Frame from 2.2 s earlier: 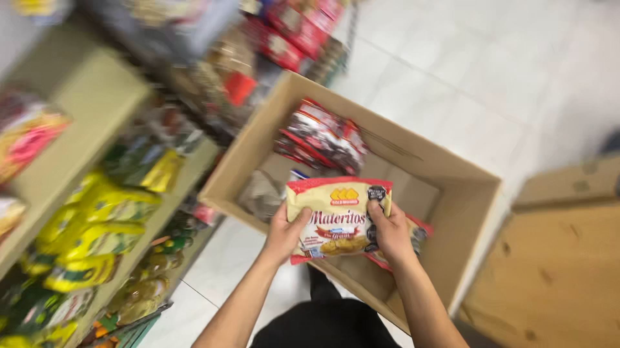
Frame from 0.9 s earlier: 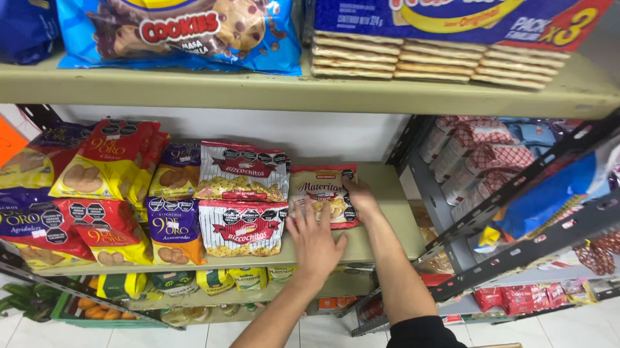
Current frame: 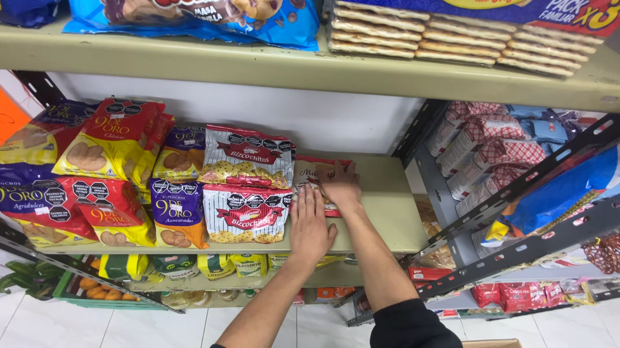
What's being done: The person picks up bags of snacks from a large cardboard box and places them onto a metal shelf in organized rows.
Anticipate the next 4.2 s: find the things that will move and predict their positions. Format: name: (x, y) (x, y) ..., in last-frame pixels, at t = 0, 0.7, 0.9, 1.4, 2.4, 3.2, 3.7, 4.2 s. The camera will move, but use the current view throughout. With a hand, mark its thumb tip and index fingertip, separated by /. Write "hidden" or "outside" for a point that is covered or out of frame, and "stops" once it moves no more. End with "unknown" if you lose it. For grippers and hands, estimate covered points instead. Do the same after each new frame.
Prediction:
left hand: (333, 225)/(318, 192) (319, 264)/(314, 235) (313, 295)/(306, 261) outside outside outside outside outside
right hand: (319, 170)/(337, 162) (323, 172)/(335, 165) (326, 214)/(335, 199) outside outside outside outside outside

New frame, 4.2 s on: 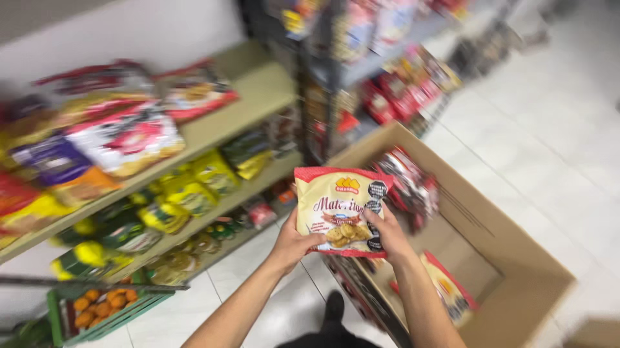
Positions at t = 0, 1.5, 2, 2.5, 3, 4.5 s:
cream and red Materitos snack bag: (342, 212) (183, 80) (192, 85) (192, 89) (198, 78) (198, 78)
left hand: (332, 239)/(318, 203) (212, 105)/(181, 90) (218, 117)/(183, 95) (210, 129)/(183, 104) (230, 163)/(199, 139) (415, 301)/(402, 282)
right hand: (363, 211)/(367, 197) (167, 85)/(169, 69) (155, 89)/(154, 77) (172, 84)/(174, 67) (198, 103)/(195, 85) (441, 294)/(441, 296)

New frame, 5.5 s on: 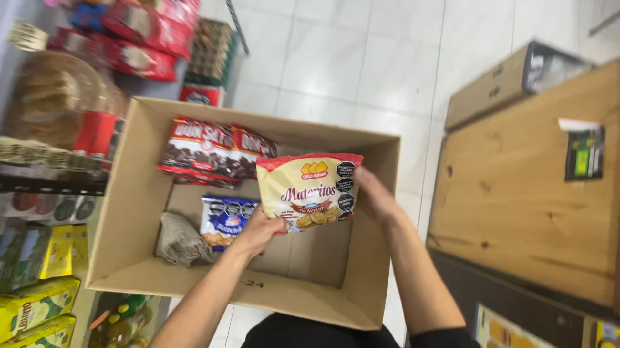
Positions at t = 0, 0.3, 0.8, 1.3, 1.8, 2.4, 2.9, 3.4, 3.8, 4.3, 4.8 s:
cream and red Materitos snack bag: (309, 191) (292, 127) (108, 30) outside outside outside outside outside outside outside outside
left hand: (290, 229)/(294, 204) (287, 168)/(267, 133) (106, 110)/(47, 53) outside outside outside outside outside outside outside outside
right hand: (350, 163)/(332, 158) (315, 116)/(318, 114) outside/(129, 28) outside outside outside outside outside outside outside outside

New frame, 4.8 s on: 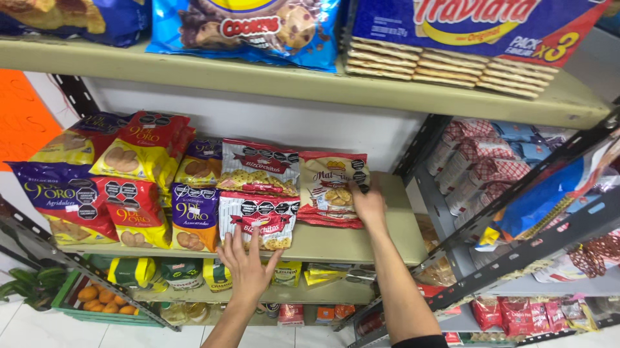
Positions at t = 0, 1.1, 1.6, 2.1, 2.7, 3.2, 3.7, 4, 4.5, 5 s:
left hand: (281, 253)/(256, 227) (268, 240)/(253, 214) (268, 246)/(251, 217) (182, 259)/(162, 239) (165, 248)/(153, 217) (165, 248)/(152, 217) (165, 246)/(148, 215) (143, 243)/(116, 215) (132, 231)/(107, 195) (133, 230)/(106, 194)
right hand: (351, 179)/(369, 172) (308, 214)/(320, 178) (291, 235)/(306, 195) (200, 266)/(185, 235) (194, 260)/(186, 221) (195, 247)/(190, 217) (193, 243)/(189, 213) (183, 251)/(177, 217) (141, 248)/(121, 213) (144, 245)/(121, 209)

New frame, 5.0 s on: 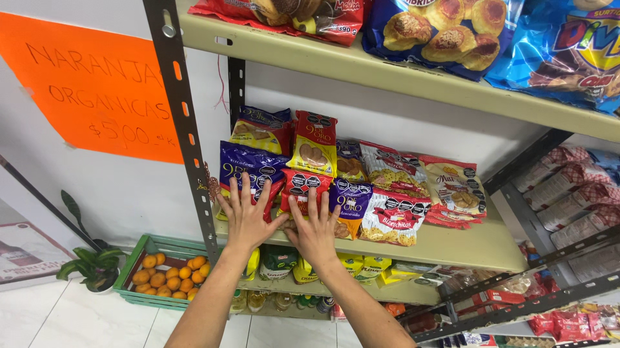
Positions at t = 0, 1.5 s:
left hand: (288, 216)/(270, 181) outside
right hand: (289, 231)/(289, 197) outside

